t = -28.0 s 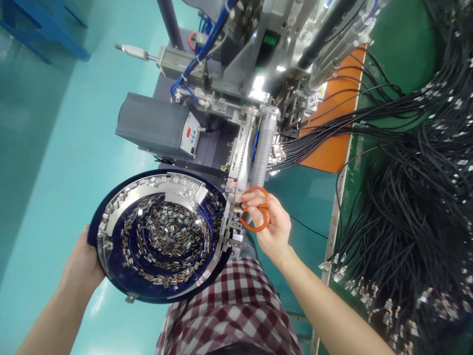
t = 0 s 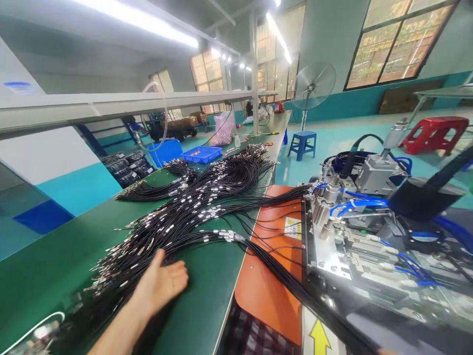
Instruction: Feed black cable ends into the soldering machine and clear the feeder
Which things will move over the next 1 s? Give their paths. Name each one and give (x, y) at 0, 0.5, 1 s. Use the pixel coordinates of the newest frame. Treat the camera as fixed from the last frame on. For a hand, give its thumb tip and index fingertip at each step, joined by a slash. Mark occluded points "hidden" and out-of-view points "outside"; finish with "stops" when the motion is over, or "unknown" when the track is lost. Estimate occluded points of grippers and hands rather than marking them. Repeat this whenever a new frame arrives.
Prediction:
bundle of black cables with metal ends: hidden (248, 250) (264, 318)
left hand: (172, 245)/(180, 257) (244, 246)/(250, 246) (260, 320)/(276, 304)

